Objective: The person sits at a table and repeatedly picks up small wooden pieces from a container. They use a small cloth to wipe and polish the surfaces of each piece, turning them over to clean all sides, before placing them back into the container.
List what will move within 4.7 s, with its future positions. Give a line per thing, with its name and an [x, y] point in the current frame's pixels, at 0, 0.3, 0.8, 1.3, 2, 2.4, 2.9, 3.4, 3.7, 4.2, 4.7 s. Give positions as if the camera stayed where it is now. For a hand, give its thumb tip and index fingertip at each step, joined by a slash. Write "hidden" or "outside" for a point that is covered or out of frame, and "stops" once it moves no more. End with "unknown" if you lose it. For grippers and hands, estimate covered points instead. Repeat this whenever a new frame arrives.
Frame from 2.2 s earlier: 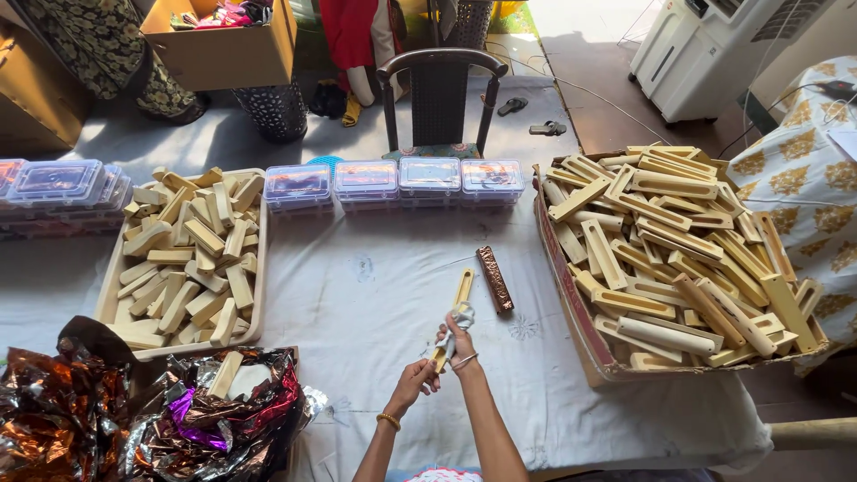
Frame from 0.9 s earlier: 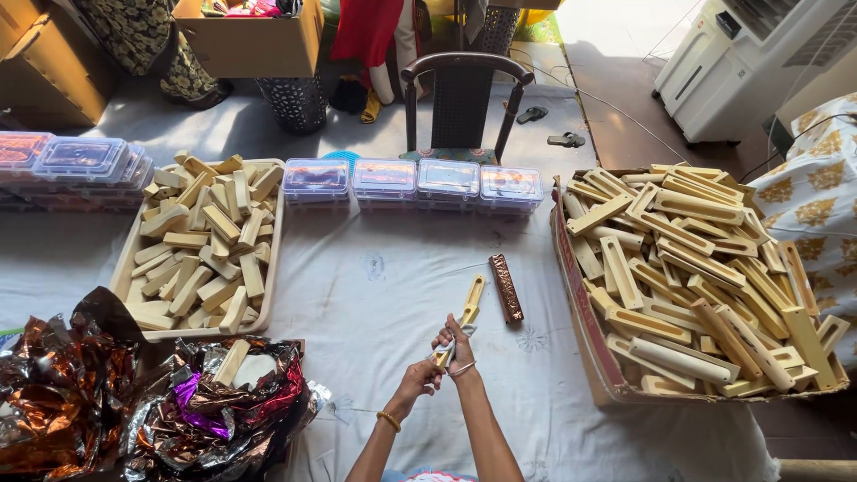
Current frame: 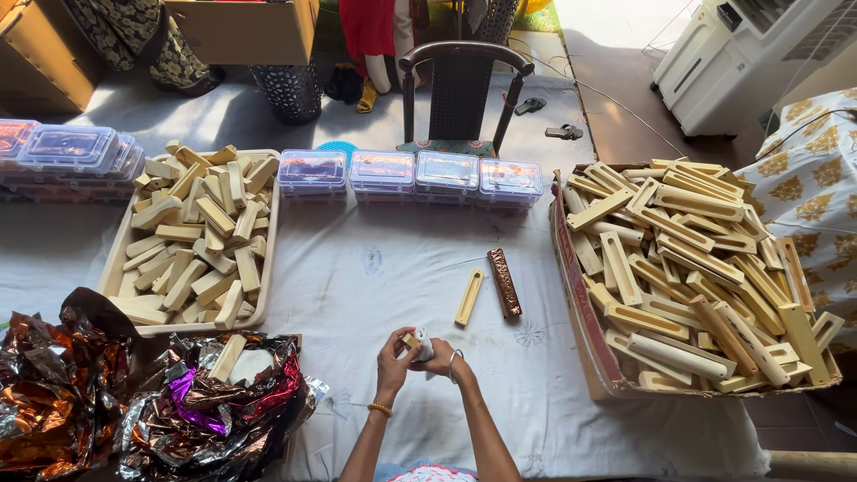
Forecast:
slotted wooden piece: [414, 344] [410, 343] [405, 349] [406, 353] [434, 353] [438, 346] [439, 342] [424, 330] [433, 341] [443, 354] [449, 358]
small pale wiping cloth: [424, 349] [428, 351] [434, 361] [434, 362] [455, 320] [461, 319] [457, 313] [462, 320] [427, 341] [452, 342] [474, 335]
left hand: [418, 340]/[410, 324] [407, 338]/[399, 324] [396, 338]/[389, 330] [399, 341]/[390, 336] [416, 350]/[417, 378] [424, 350]/[414, 364] [420, 347]/[422, 368] [409, 341]/[423, 366] [419, 351]/[431, 377] [432, 356]/[437, 383] [438, 365]/[425, 383]
right hand: [409, 368]/[417, 356] [408, 369]/[418, 356] [413, 379]/[422, 366] [413, 376]/[422, 372] [462, 314]/[459, 326] [470, 309]/[463, 319] [490, 317]/[465, 303] [495, 315]/[472, 301] [441, 317]/[419, 318] [451, 316]/[452, 327] [469, 315]/[470, 325]

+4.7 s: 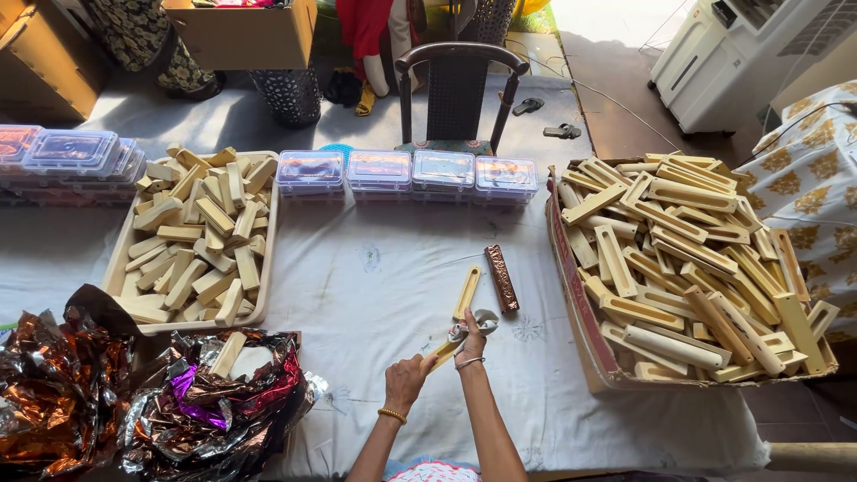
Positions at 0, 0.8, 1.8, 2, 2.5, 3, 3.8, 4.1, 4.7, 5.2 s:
slotted wooden piece: [447, 349] [436, 347] [434, 352] [436, 353] [423, 350] [418, 355] [431, 349] [424, 356] stops
small pale wiping cloth: [471, 327] [444, 331] [465, 319] [456, 320] [461, 315] [434, 337] [414, 356] [439, 339] stops
left hand: [436, 356]/[424, 375] [426, 350]/[424, 369] [421, 353]/[412, 383] [420, 353]/[420, 376] [413, 366]/[408, 358] [410, 368]/[405, 355] [413, 369]/[406, 354] stops
right hand: [467, 307]/[467, 317] [456, 307]/[447, 317] [452, 309]/[453, 320] [451, 320]/[455, 318] [467, 331]/[474, 317] [436, 352]/[431, 341] [419, 367]/[416, 356] [439, 343]/[445, 343] [436, 342]/[448, 332] [421, 355]/[439, 332]

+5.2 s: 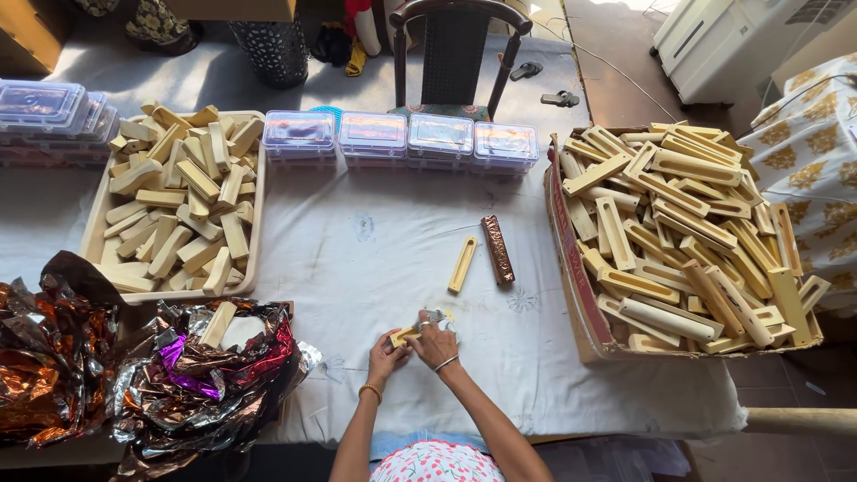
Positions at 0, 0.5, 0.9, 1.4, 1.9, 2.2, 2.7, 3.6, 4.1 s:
small pale wiping cloth: [431, 319] [431, 318] [413, 330] [411, 328] [408, 326] [426, 326] [402, 333] [408, 324] [408, 323]
left hand: [406, 344]/[401, 327] [407, 345]/[400, 327] [407, 345]/[402, 330] [398, 353]/[396, 331] [383, 331]/[395, 330] stops
right hand: [410, 329]/[428, 306] [430, 328]/[435, 312] [419, 340]/[416, 329] [409, 353]/[400, 327] [386, 365]/[401, 322] [403, 357]/[407, 322] [385, 354]/[394, 325] [400, 355]/[396, 326] [396, 351]/[396, 319]

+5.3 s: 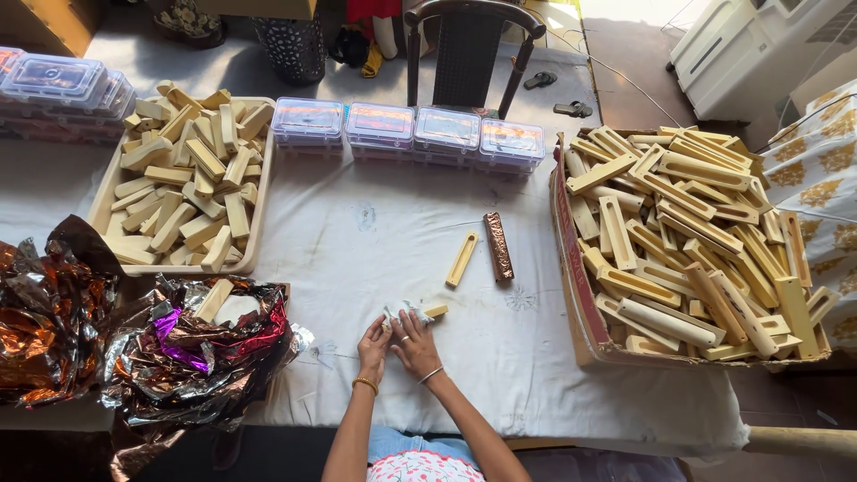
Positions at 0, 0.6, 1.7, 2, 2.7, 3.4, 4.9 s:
small pale wiping cloth: [406, 315] [400, 326] [401, 318] [427, 311] [424, 316] [423, 316] [414, 323]
left hand: [391, 326]/[386, 314] [394, 342]/[387, 317] [397, 343]/[391, 318] [402, 339]/[394, 321] [383, 328]/[384, 318] [405, 344]/[398, 325] [408, 330]/[398, 313]
right hand: [396, 341]/[396, 314] [408, 337]/[397, 326] [410, 337]/[396, 324] [424, 324]/[424, 303] [412, 330]/[424, 304] [432, 336]/[423, 314] [403, 330]/[410, 317]

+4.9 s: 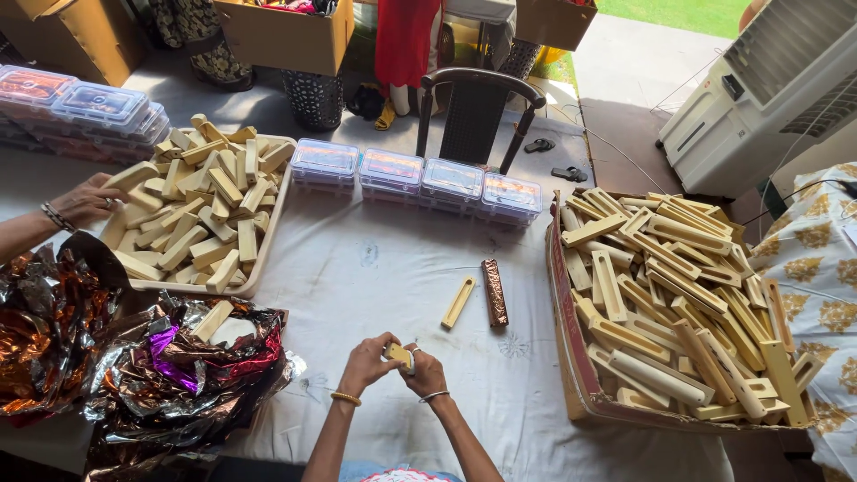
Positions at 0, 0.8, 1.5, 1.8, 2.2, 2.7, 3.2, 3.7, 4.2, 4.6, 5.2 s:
slotted wooden piece: [400, 356] [412, 365] [430, 356] [433, 338] [434, 369] [435, 361] [444, 355] [443, 352] [445, 368] [437, 370] [443, 362]
small pale wiping cloth: [410, 356] [438, 355] [458, 354] [456, 351] [457, 359] [447, 357] [433, 363] [430, 366] [450, 367] [440, 372] [434, 371]
left hand: [404, 362]/[396, 345] [397, 350]/[385, 375] [425, 370]/[403, 360] [416, 348]/[411, 365] [424, 365]/[418, 393] [418, 359]/[413, 387] [422, 360]/[420, 388] [421, 366]/[421, 395] [427, 396]/[415, 378] [418, 392]/[410, 399] [417, 371]/[415, 402]
right hand: [399, 363]/[407, 350] [433, 338]/[431, 341] [487, 336]/[463, 333] [489, 349]/[460, 333] [469, 329]/[466, 345] [457, 326]/[454, 339] [447, 332]/[443, 343] [435, 336]/[436, 350] [462, 336]/[461, 352] [448, 338]/[448, 354] [443, 340]/[441, 347]

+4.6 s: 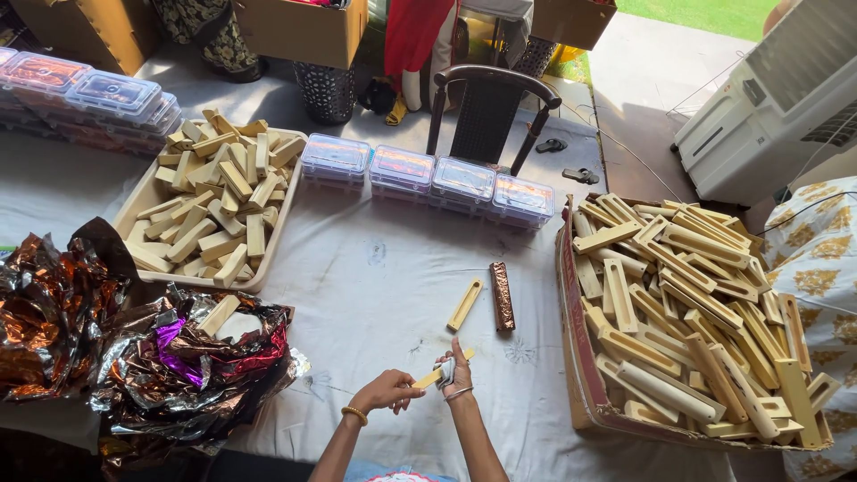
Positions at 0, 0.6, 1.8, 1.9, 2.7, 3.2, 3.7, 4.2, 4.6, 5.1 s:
slotted wooden piece: [443, 370] [449, 362] [435, 350] [435, 367] [442, 368] [404, 359] [389, 364] [396, 357] [402, 370] [399, 368]
small pale wiping cloth: [446, 371] [440, 370] [423, 367] [442, 367] [446, 361] [419, 374] [413, 340] [406, 360] [419, 381] [413, 375]
left hand: [424, 390]/[415, 397] [424, 369]/[421, 401] [422, 373]/[417, 401] [416, 385]/[407, 414] [422, 381]/[420, 414] [388, 358]/[395, 361] [381, 352]/[377, 349] [398, 353]/[398, 342] [400, 360]/[401, 348] [398, 361]/[396, 349]
right hand: [456, 338]/[454, 354] [451, 340]/[448, 347] [420, 350]/[427, 334] [434, 348]/[447, 333] [449, 335]/[448, 335] [404, 376]/[414, 358] [399, 349]/[416, 323] [387, 373]/[407, 349] [401, 398]/[405, 397] [393, 388]/[411, 375]

